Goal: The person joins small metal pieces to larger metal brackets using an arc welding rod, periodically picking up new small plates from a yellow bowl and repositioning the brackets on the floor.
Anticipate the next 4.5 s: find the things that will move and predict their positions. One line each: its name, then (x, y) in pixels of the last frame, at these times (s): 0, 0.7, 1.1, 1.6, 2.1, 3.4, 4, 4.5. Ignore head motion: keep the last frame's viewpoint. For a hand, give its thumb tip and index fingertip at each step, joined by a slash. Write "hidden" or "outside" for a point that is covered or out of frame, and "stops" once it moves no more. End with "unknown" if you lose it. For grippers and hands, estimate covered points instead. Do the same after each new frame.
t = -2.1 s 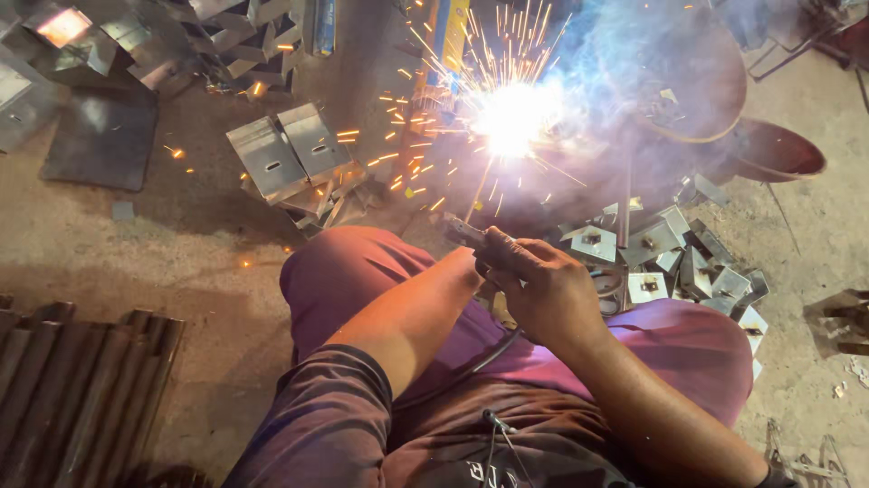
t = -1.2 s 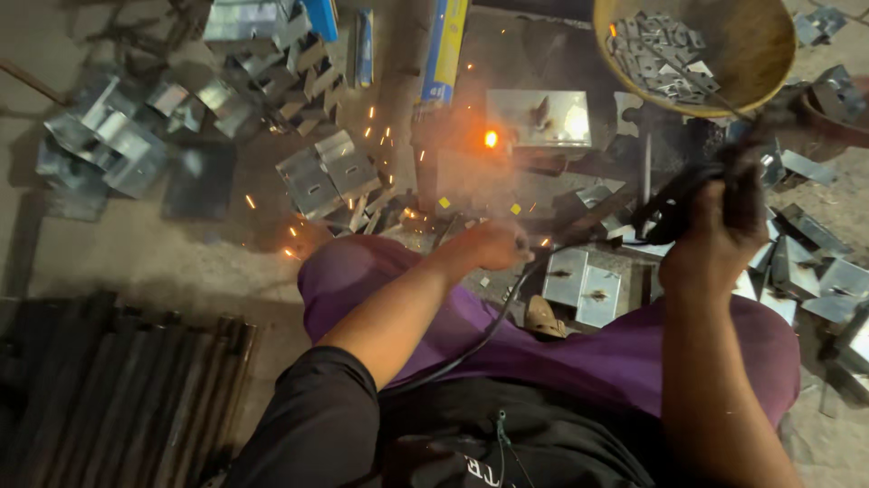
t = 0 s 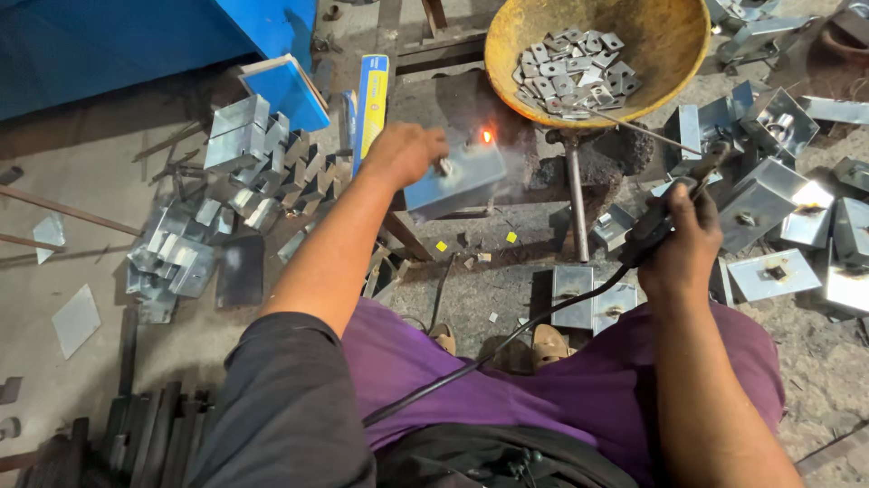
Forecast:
welding electrode holder with rod: (668, 214) (612, 206) (604, 210) (610, 209) (615, 208) (589, 246) (535, 276) (534, 277)
left hand: (430, 153)/(438, 159) (425, 196)/(427, 180) (472, 268)/(478, 257) (475, 265)/(476, 258) (482, 264)/(473, 260) (434, 215)/(437, 218) (442, 215)/(442, 230) (442, 214)/(443, 229)
right hand: (680, 192)/(679, 182) (575, 219)/(609, 186) (569, 223)/(618, 180) (612, 216)/(633, 193) (579, 220)/(611, 191) (550, 266)/(590, 227) (504, 292)/(535, 248) (505, 288)/(537, 243)

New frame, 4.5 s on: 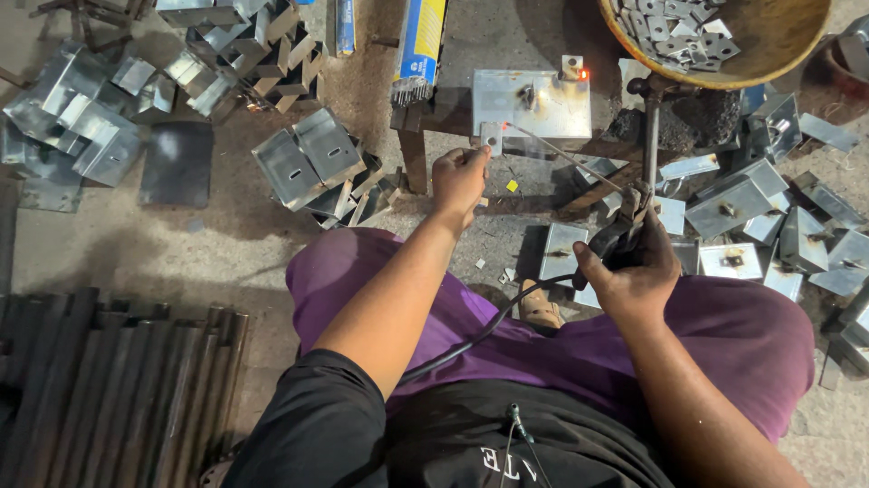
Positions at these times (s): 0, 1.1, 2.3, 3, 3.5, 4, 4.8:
welding electrode holder with rod: (615, 239) (619, 236) (628, 225) (542, 242) (518, 230) (516, 220) (529, 212)
small metal plate with hole: (490, 138) hidden hidden (511, 114) stops
left hand: (488, 147)/(484, 165) (489, 147)/(494, 154) (490, 149)/(489, 156) (569, 232)/(567, 218) (565, 267)/(598, 225) (587, 237)/(613, 217) (589, 238)/(609, 216)
right hand: (579, 245)/(623, 202) (586, 242)/(619, 214) (597, 234)/(630, 194) (515, 273)/(534, 228) (483, 259)/(482, 219) (484, 244)/(473, 213) (483, 238)/(482, 204)

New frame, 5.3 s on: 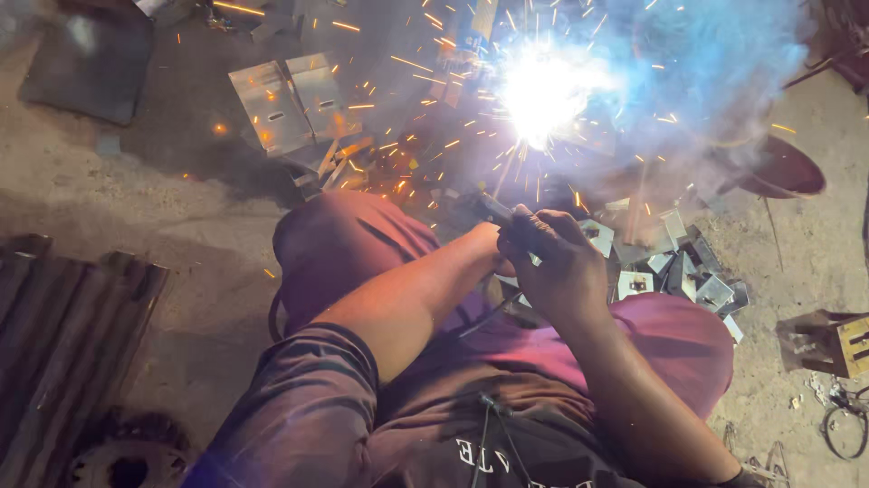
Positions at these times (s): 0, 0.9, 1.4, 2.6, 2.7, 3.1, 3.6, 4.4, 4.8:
welding electrode holder with rod: (519, 228) (660, 219) (680, 375) hidden hidden hidden hidden hidden hidden
box-shaped metal bracket: (573, 129) (573, 129) (573, 129) (576, 149) (571, 147) (602, 138) (828, 240) hidden hidden
small metal plate with hole: (599, 106) (599, 106) (599, 106) (612, 131) (610, 128) hidden hidden hidden hidden
small metal plate with hole: (524, 142) (524, 142) (524, 142) (533, 161) (528, 160) (551, 166) hidden hidden hidden
left hand: (537, 270)/(550, 255) (487, 268)/(488, 250) (541, 201)/(540, 205) (517, 195)/(519, 190) (519, 197)/(520, 194) (532, 256)/(526, 248) (507, 294)/(510, 273) (528, 289)/(530, 269) (566, 178)/(550, 174)
right hand: (506, 241)/(519, 210) (648, 218)/(646, 217) (695, 369)/(681, 358) (585, 174)/(588, 178) (578, 169)/(564, 177) (591, 154)/(618, 157) (695, 259)/(720, 231) (735, 209)/(731, 205) (668, 278)/(665, 275)

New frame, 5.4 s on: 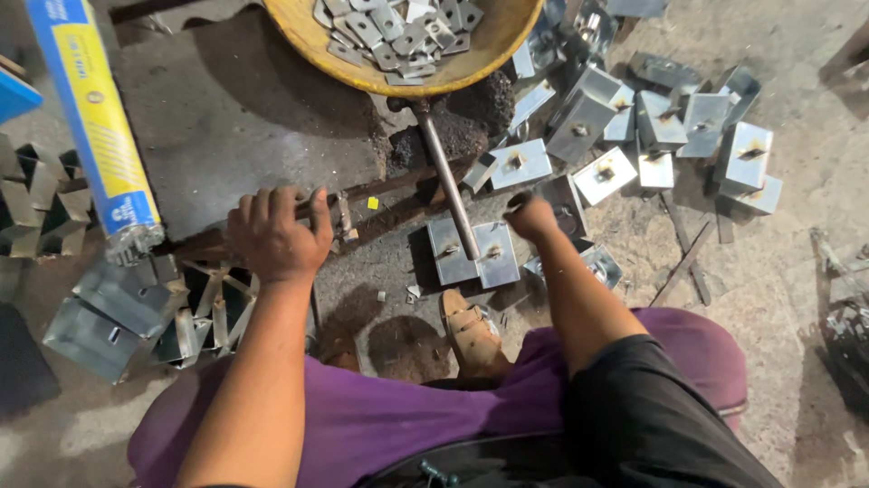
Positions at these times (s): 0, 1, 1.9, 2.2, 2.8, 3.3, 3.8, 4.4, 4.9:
box-shaped metal bracket: hidden (560, 276) (488, 278) (361, 275) (232, 129) (244, 145) (237, 178) (247, 186) (250, 188)
left hand: (320, 188)/(299, 196) (277, 225)/(264, 239) (315, 178)/(292, 188) (170, 170)/(192, 175) (210, 192)/(171, 170) (207, 194)/(188, 190) (169, 179)/(153, 176) (186, 171)/(170, 170) (186, 172)/(172, 170)
right hand: (504, 217)/(512, 205) (517, 313)/(523, 290) (496, 309)/(458, 277) (402, 290)/(396, 222) (310, 145)/(316, 104) (324, 148)/(322, 109) outside (443, 20)/outside outside

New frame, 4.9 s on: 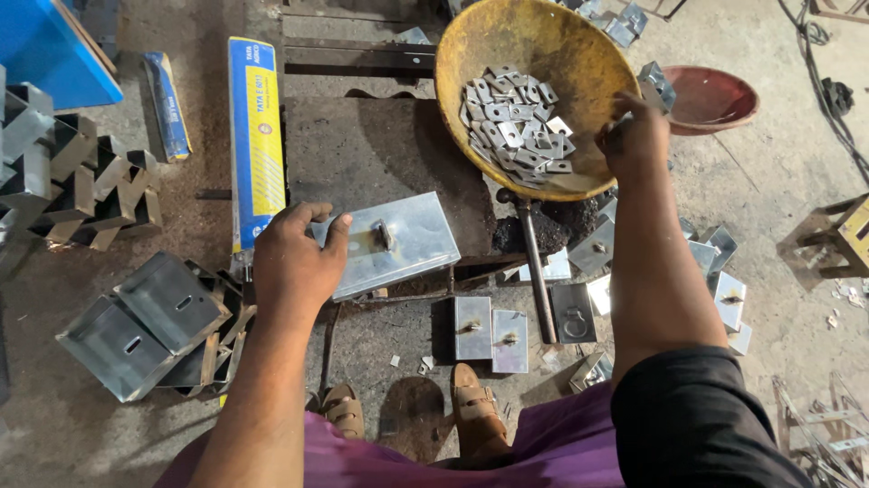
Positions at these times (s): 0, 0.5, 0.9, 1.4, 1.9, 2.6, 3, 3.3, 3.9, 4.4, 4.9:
welding electrode holder with rod: hidden hidden hidden hidden hidden hidden (684, 340) (767, 293) (535, 275) (488, 278) (477, 299)
box-shaped metal bracket: (387, 244) (391, 240) (386, 242) (354, 187) stops
small metal plate with hole: hidden hidden hidden (424, 279) (506, 309) (591, 340) (586, 351) (525, 329) (301, 267) (295, 260) (303, 256)
left hand: (347, 217)/(327, 212) (349, 213)/(329, 208) (352, 213)/(333, 207) (406, 241)/(431, 244) (468, 286)/(467, 283) (506, 313)/(504, 319) (502, 320)/(499, 329) (463, 294)/(467, 300) (311, 244)/(321, 245) (315, 240)/(321, 259) (319, 242)/(323, 262)
right hand: (616, 103)/(613, 93) (568, 158)/(581, 140) (560, 161)/(567, 137) (438, 245)/(441, 202) (493, 267)/(501, 232) (657, 375)/(634, 391) (679, 339)/(675, 339) (815, 251)/(810, 236) (546, 286)/(535, 258) (451, 318)/(493, 254) (446, 325)/(473, 273)

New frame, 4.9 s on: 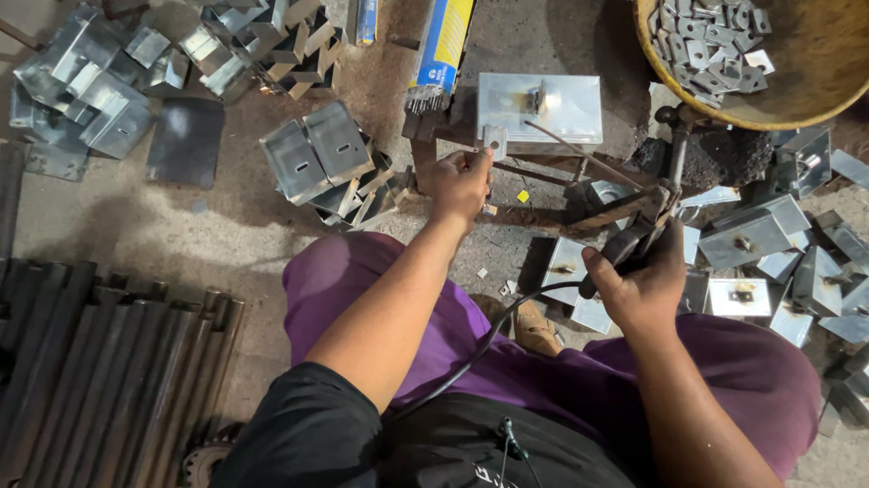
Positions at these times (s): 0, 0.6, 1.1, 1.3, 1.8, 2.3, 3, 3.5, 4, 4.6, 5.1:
welding electrode holder with rod: (629, 240) (616, 234) (616, 234) (619, 230) (618, 232) (619, 230) (653, 221) (525, 253) (512, 234) (507, 232) (515, 231)
left hand: (489, 152)/(485, 171) (492, 150)/(489, 167) (489, 152)/(489, 158) (489, 150)/(489, 159) (491, 147)/(491, 160) (489, 151)/(490, 157) (496, 139)/(496, 157) (581, 231)/(579, 232) (586, 234)/(584, 233) (596, 235)/(595, 233) (599, 233)/(599, 231)
right hand: (588, 252)/(634, 216) (579, 247)/(613, 219) (584, 244)/(616, 216) (584, 242)/(614, 213) (580, 244)/(612, 221) (580, 243)/(613, 215) (619, 227)/(666, 195) (502, 276)/(516, 234) (486, 261)/(484, 219) (480, 253)/(470, 220) (486, 251)/(478, 217)

